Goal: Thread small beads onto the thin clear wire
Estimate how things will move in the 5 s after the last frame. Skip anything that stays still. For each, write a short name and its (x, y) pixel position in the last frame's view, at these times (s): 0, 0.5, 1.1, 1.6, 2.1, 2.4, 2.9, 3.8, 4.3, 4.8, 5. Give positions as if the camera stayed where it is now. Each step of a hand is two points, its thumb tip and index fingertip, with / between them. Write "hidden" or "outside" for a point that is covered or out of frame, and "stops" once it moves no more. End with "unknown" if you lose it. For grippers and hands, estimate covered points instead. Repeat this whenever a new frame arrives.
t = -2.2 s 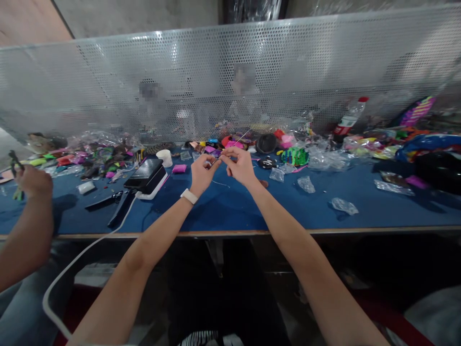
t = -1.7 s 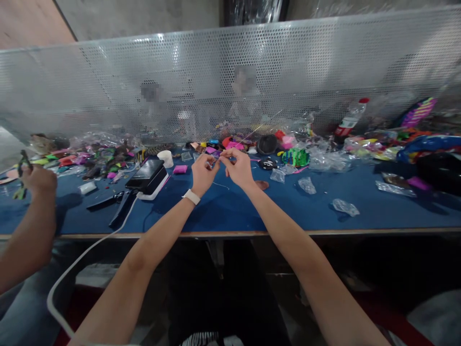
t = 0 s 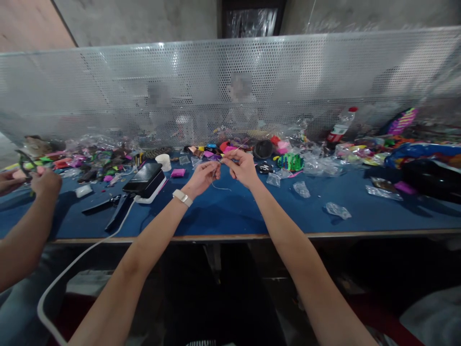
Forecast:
right hand: (222, 159)/(224, 158) (219, 158)/(223, 158) (222, 159)/(223, 158) (221, 159)/(222, 160) (220, 158)/(223, 160) (219, 160)/(218, 160) (218, 161)/(220, 160) (222, 165)/(217, 161) (223, 168)/(218, 158) (217, 168)/(222, 170) (220, 158)/(227, 173)

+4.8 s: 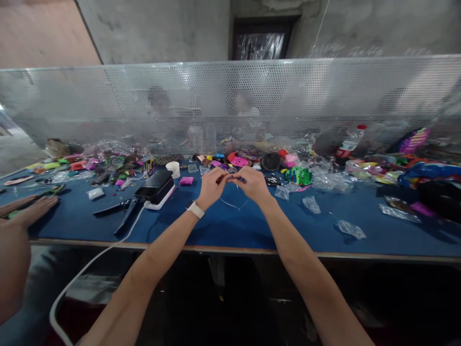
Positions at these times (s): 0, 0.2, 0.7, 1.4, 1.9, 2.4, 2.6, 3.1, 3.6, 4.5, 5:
thin clear wire: (228, 203) (228, 203) (229, 202) (224, 200) (227, 200) (231, 206) (229, 203) (230, 203) (227, 202) (234, 213) (229, 205)
right hand: (228, 179)/(232, 182) (232, 170)/(237, 184) (230, 174)/(231, 175) (229, 177)/(229, 184) (226, 180)/(230, 176) (235, 165)/(237, 181) (229, 173)/(233, 179) (230, 175)/(228, 176) (229, 182)/(228, 176) (231, 174)/(234, 185) (255, 154)/(238, 177)

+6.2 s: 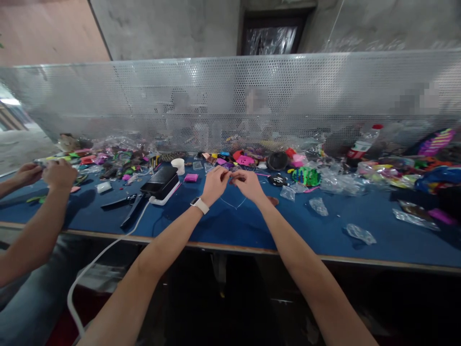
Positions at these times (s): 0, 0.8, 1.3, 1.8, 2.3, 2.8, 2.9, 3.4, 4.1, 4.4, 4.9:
thin clear wire: (233, 206) (239, 212) (242, 214) (240, 211) (238, 208) stops
right hand: (232, 181)/(229, 180) (236, 171)/(238, 181) (241, 167)/(239, 176) (245, 162)/(238, 178) (234, 176)/(230, 172) (236, 177)/(233, 176) (235, 177)/(233, 176) (234, 182)/(232, 172) (240, 169)/(237, 180) (235, 169)/(236, 179) (237, 169)/(239, 181)

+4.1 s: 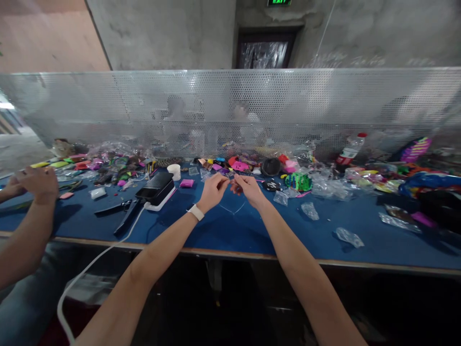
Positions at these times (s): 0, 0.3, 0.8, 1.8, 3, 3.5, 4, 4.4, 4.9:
right hand: (234, 174)/(231, 184) (229, 174)/(230, 184) (232, 174)/(234, 186) (231, 178)/(230, 179) (231, 179)/(229, 185) (229, 187)/(229, 184) (234, 175)/(232, 185) (240, 175)/(236, 179) (231, 176)/(231, 179)

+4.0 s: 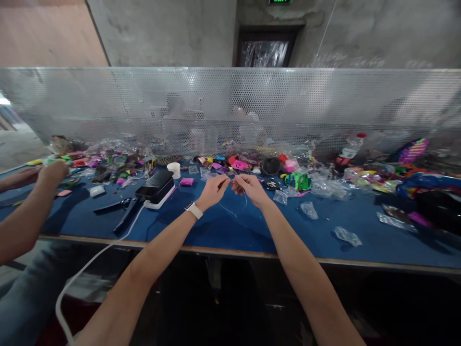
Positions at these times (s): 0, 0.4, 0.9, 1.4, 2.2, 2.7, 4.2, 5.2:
thin clear wire: (234, 213) (235, 213) (234, 213) (229, 209) (232, 209) (232, 207) (232, 207) (231, 203)
left hand: (231, 180)/(229, 187) (231, 179)/(228, 188) (231, 179)/(228, 188) (231, 181)/(228, 189) (229, 177)/(229, 184) (227, 176)/(229, 183) (225, 173)/(225, 183) (219, 168)/(218, 179)
right hand: (235, 175)/(232, 185) (241, 174)/(236, 179) (232, 176)/(231, 178) (231, 175)/(240, 188) (233, 179)/(229, 178) (234, 182)/(227, 181) (232, 193)/(226, 177) (232, 180)/(234, 179)

